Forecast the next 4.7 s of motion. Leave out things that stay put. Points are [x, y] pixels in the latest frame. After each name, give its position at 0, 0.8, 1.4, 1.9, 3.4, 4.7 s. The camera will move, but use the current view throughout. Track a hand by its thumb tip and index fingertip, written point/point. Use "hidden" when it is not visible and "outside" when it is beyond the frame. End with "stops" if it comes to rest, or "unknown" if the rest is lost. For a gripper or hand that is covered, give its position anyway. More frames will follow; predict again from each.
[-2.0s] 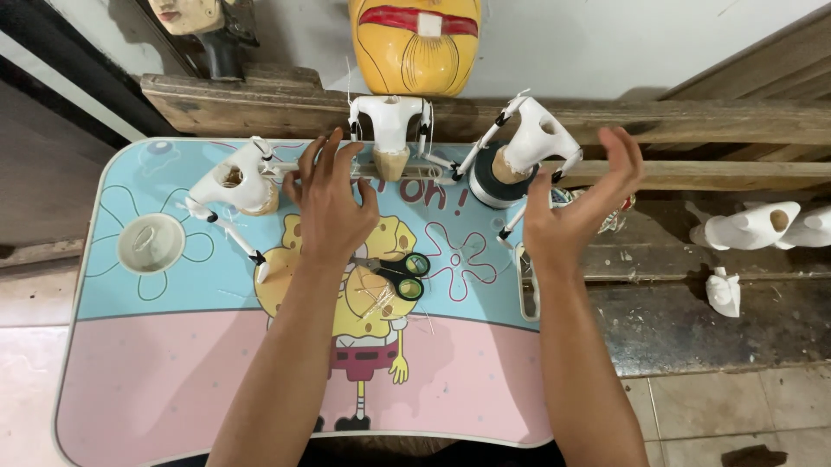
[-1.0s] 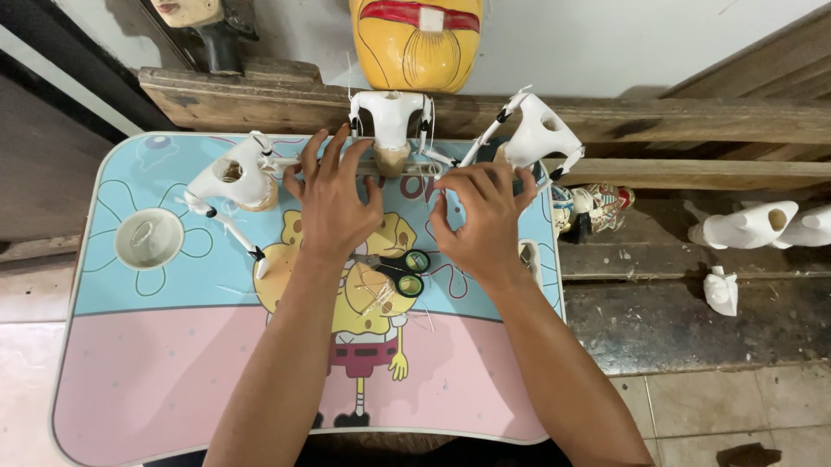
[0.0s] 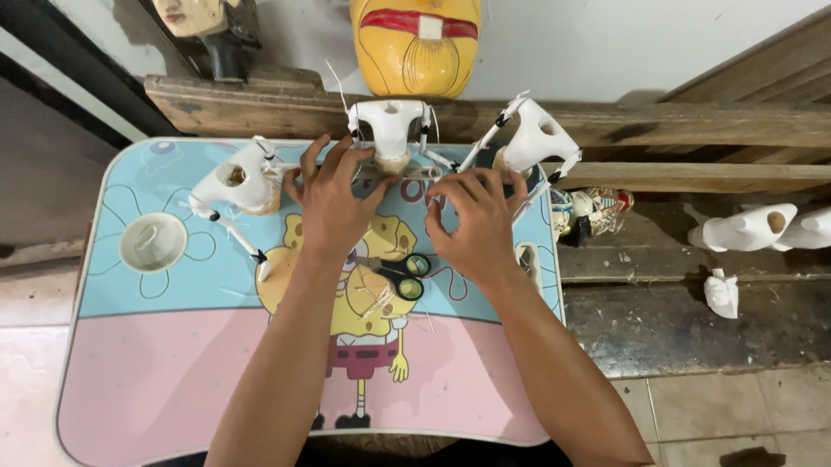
black-handled scissors: [387, 270] [387, 270] [388, 270] [389, 269] [398, 264] [416, 233]
left hand: [394, 178]/[370, 155] [370, 178]/[368, 151] [371, 168]/[371, 151] [369, 171]/[376, 154] [371, 171]/[355, 128] [370, 166]/[367, 136]
right hand: [436, 198]/[430, 194] [431, 199]/[427, 196] [399, 300]/[403, 278] [400, 294]/[398, 276] [427, 276]/[401, 238] [431, 253]/[419, 226]

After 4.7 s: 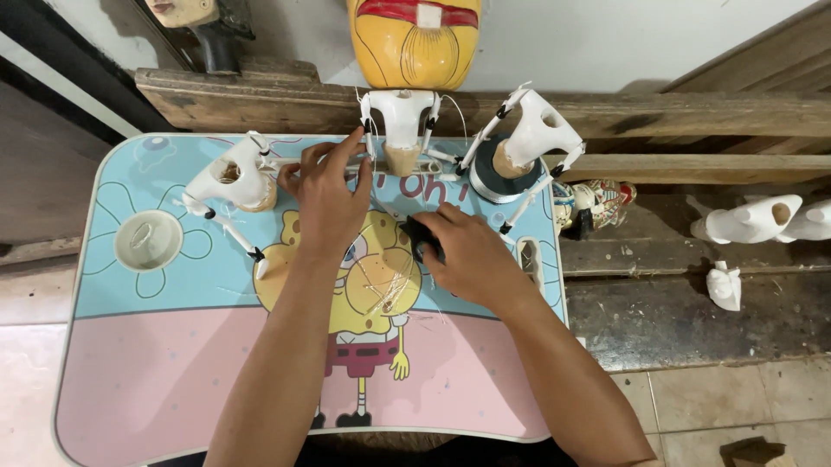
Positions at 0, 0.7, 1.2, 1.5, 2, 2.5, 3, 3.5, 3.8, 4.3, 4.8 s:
black-handled scissors: [413, 228] [413, 233] [412, 234] [415, 232] [415, 229] [425, 212] [425, 198] stops
left hand: [366, 160]/[362, 130] [364, 161]/[362, 132] [365, 162]/[361, 131] [365, 160]/[354, 118] [368, 162]/[361, 128] [368, 162]/[361, 130] [381, 170]/[361, 136] [380, 169]/[366, 153] stops
right hand: [429, 249]/[416, 222] [423, 254]/[419, 226] [422, 256]/[423, 227] [423, 251]/[426, 231] [423, 249]/[425, 230] [436, 235]/[435, 211] [437, 223]/[434, 192] stops

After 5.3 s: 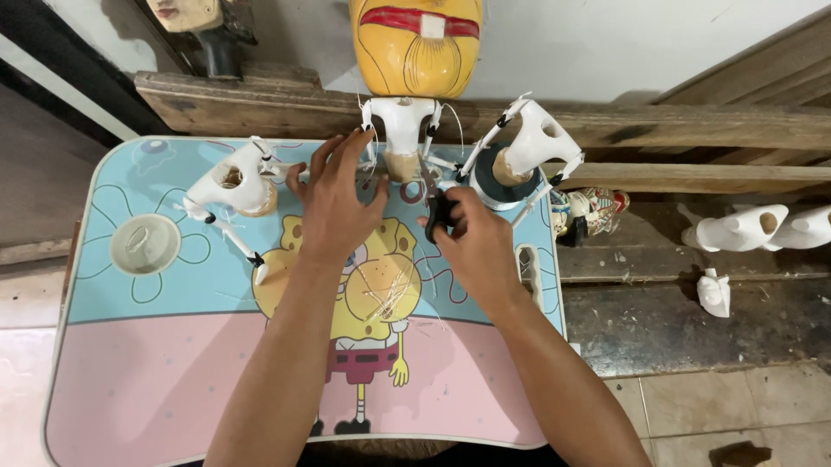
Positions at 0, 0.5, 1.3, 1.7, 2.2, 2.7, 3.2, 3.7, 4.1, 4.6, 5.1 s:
black-handled scissors: [435, 198] [432, 190] [438, 188] [437, 188] [448, 185] [444, 186] [428, 189] [421, 199] [437, 206] [438, 226] [438, 221]
white puppet torso with jointed arms: [403, 132] [404, 133] [401, 132] [401, 133] [401, 145] [402, 153] [398, 166] [386, 184] [381, 174] [373, 172] [374, 170]
left hand: [382, 178]/[371, 135] [383, 190]/[399, 146] [383, 203]/[405, 170] [380, 203]/[401, 172] [374, 202]/[394, 184] [379, 198]/[390, 195] [385, 202]/[393, 205] [412, 199]/[385, 158] [387, 187]/[393, 156] [365, 183]/[386, 154] [364, 182]/[391, 156]
right hand: [426, 225]/[447, 202] [420, 217]/[442, 194] [430, 213]/[445, 193] [429, 214]/[446, 194] [425, 206]/[452, 186] [424, 210]/[477, 151] [408, 215]/[450, 148] [418, 227]/[434, 158] [420, 239]/[437, 180] [439, 250]/[441, 225] [441, 247]/[440, 222]

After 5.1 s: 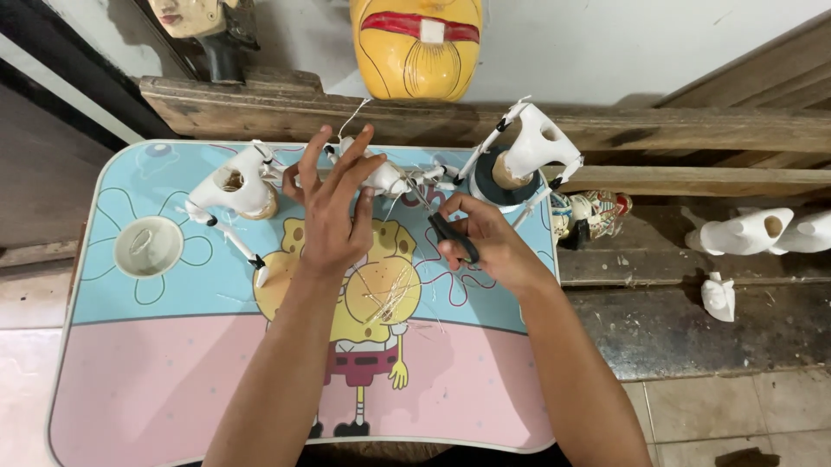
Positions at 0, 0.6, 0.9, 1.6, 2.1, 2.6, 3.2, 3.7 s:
right hand: [441, 248]/[440, 223] [437, 249]/[431, 230] [440, 245]/[431, 230] [437, 245]/[428, 232] [458, 252]/[446, 242] [450, 254]/[435, 248] [446, 250]/[432, 244] [459, 246]/[439, 248]

